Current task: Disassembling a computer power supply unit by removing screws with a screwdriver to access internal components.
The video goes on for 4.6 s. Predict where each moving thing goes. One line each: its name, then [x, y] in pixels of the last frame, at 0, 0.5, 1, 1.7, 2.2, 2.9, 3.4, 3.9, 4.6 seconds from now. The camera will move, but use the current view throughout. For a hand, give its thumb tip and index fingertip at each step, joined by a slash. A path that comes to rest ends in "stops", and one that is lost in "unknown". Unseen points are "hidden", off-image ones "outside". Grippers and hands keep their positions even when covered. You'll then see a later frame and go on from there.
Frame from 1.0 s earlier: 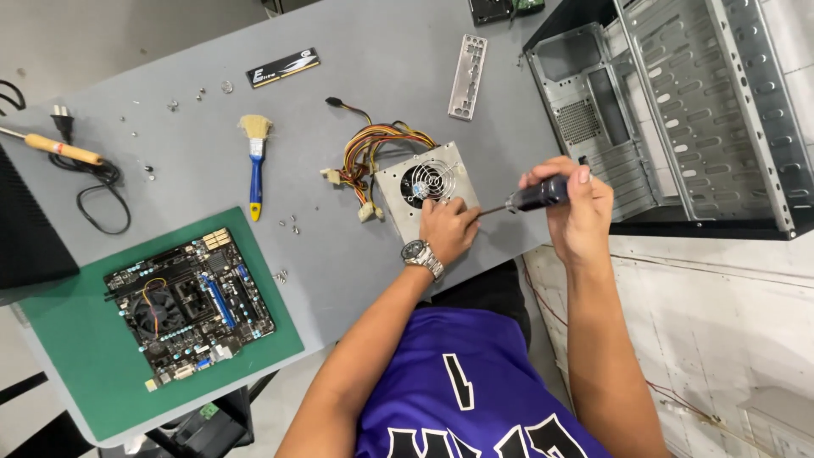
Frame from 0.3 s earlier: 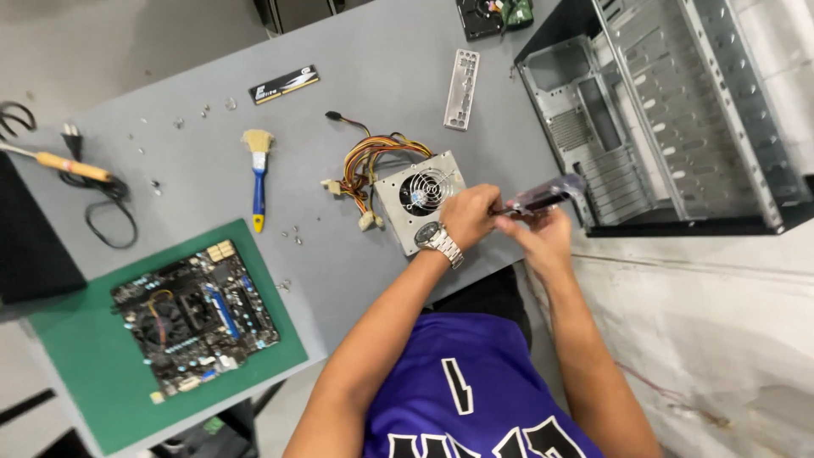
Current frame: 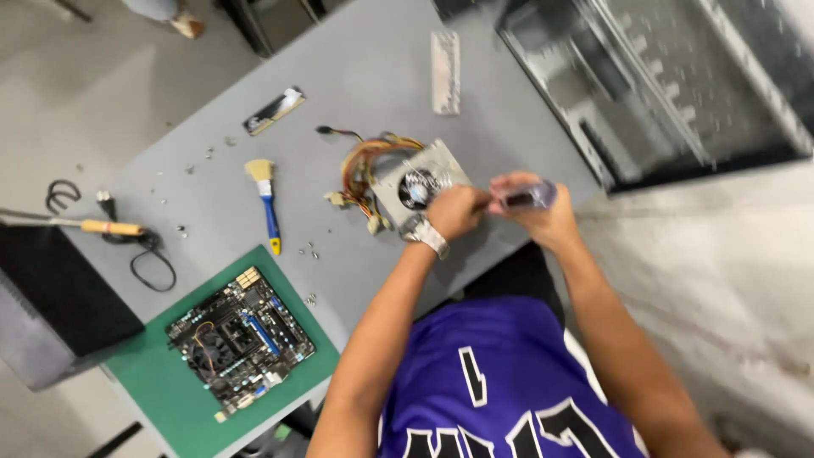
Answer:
dark-handled screwdriver: [519, 198] [500, 178] [516, 180] [509, 182] [524, 168] [557, 181] [520, 187] [518, 166] [513, 166]
left hand: [484, 211]/[488, 207] [485, 207]/[489, 197] [492, 202]/[488, 200] [484, 203]/[479, 199] [482, 211]/[481, 204] [434, 247]/[434, 242] [316, 261]/[314, 264] [321, 253]/[305, 249] [322, 234]/[323, 234]
right hand: [488, 211]/[499, 190] [486, 196]/[488, 189] [488, 195]/[502, 192] [487, 202]/[499, 186] [496, 189]/[505, 179] [561, 216]/[563, 210] [536, 214]/[535, 205] [536, 194]/[535, 184] [525, 189]/[532, 183]

